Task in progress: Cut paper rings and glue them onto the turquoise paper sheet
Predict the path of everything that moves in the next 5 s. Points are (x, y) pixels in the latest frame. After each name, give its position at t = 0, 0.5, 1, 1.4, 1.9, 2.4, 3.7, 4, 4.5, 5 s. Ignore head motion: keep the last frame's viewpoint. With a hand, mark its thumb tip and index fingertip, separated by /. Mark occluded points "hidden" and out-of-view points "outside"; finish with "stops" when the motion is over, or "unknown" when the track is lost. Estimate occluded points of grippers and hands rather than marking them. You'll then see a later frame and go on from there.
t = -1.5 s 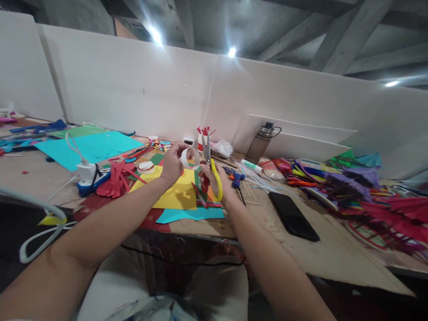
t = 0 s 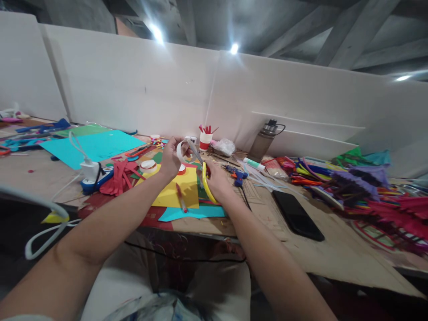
left hand: (190, 141)/(186, 143) (190, 141)/(186, 143) (191, 142)/(188, 145) (196, 147)/(191, 149) (195, 144)/(191, 149) (190, 140)/(189, 144) (194, 146)/(191, 148) (195, 148)/(192, 149) (191, 141)/(189, 146) (195, 147)/(192, 150)

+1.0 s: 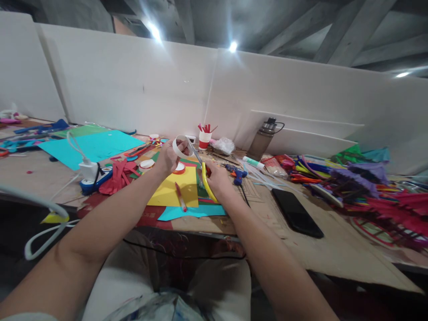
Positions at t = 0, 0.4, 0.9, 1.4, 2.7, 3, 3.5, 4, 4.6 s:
right hand: (199, 170)/(198, 168) (200, 170)/(199, 164) stops

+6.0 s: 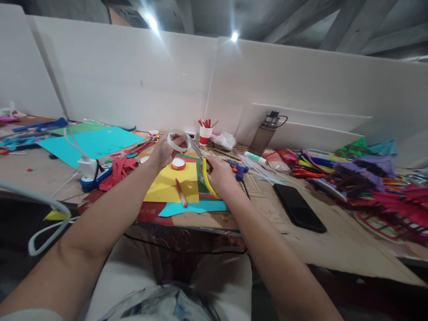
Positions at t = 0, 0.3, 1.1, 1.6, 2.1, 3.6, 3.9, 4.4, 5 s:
left hand: (189, 137)/(186, 141) (194, 142)/(189, 143) (190, 137)/(187, 143) (194, 143)/(190, 147) (189, 136)/(187, 141) (194, 146)/(192, 147) stops

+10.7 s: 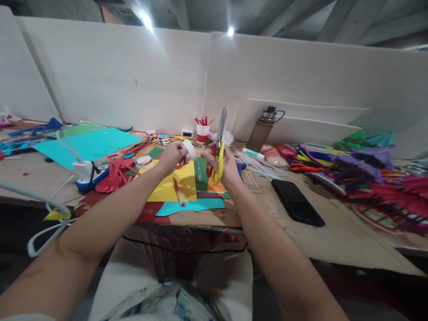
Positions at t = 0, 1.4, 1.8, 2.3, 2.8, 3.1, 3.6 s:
yellow-handled scissors: (220, 150) (222, 148) (221, 149) (217, 149) (212, 152) (211, 151) (216, 151)
white paper ring: (189, 150) (187, 152) (185, 145) (187, 155) (188, 158) (188, 155) (194, 162)
left hand: (191, 154)/(187, 152) (197, 145)/(193, 152) (193, 147)/(191, 150) (203, 157)/(197, 164) (204, 156)/(198, 163) (203, 152)/(199, 159) (207, 159)/(201, 169)
right hand: (203, 153)/(210, 147) (207, 147)/(210, 145) (207, 147)/(209, 147) (204, 151)/(206, 146) (200, 155)/(202, 149) (199, 157)/(201, 151) (203, 153)/(206, 149)

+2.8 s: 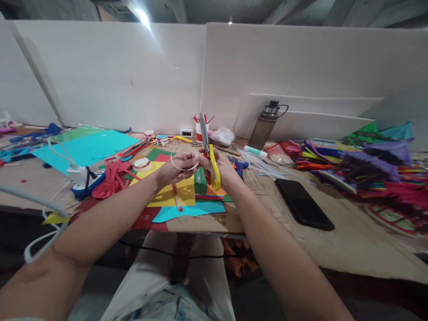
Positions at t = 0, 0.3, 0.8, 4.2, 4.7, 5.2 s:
white paper ring: (185, 160) (184, 158) (191, 164) (177, 144) stops
left hand: (200, 158)/(196, 165) (200, 154)/(196, 161) (204, 162)/(198, 172) (189, 145)/(183, 150) stops

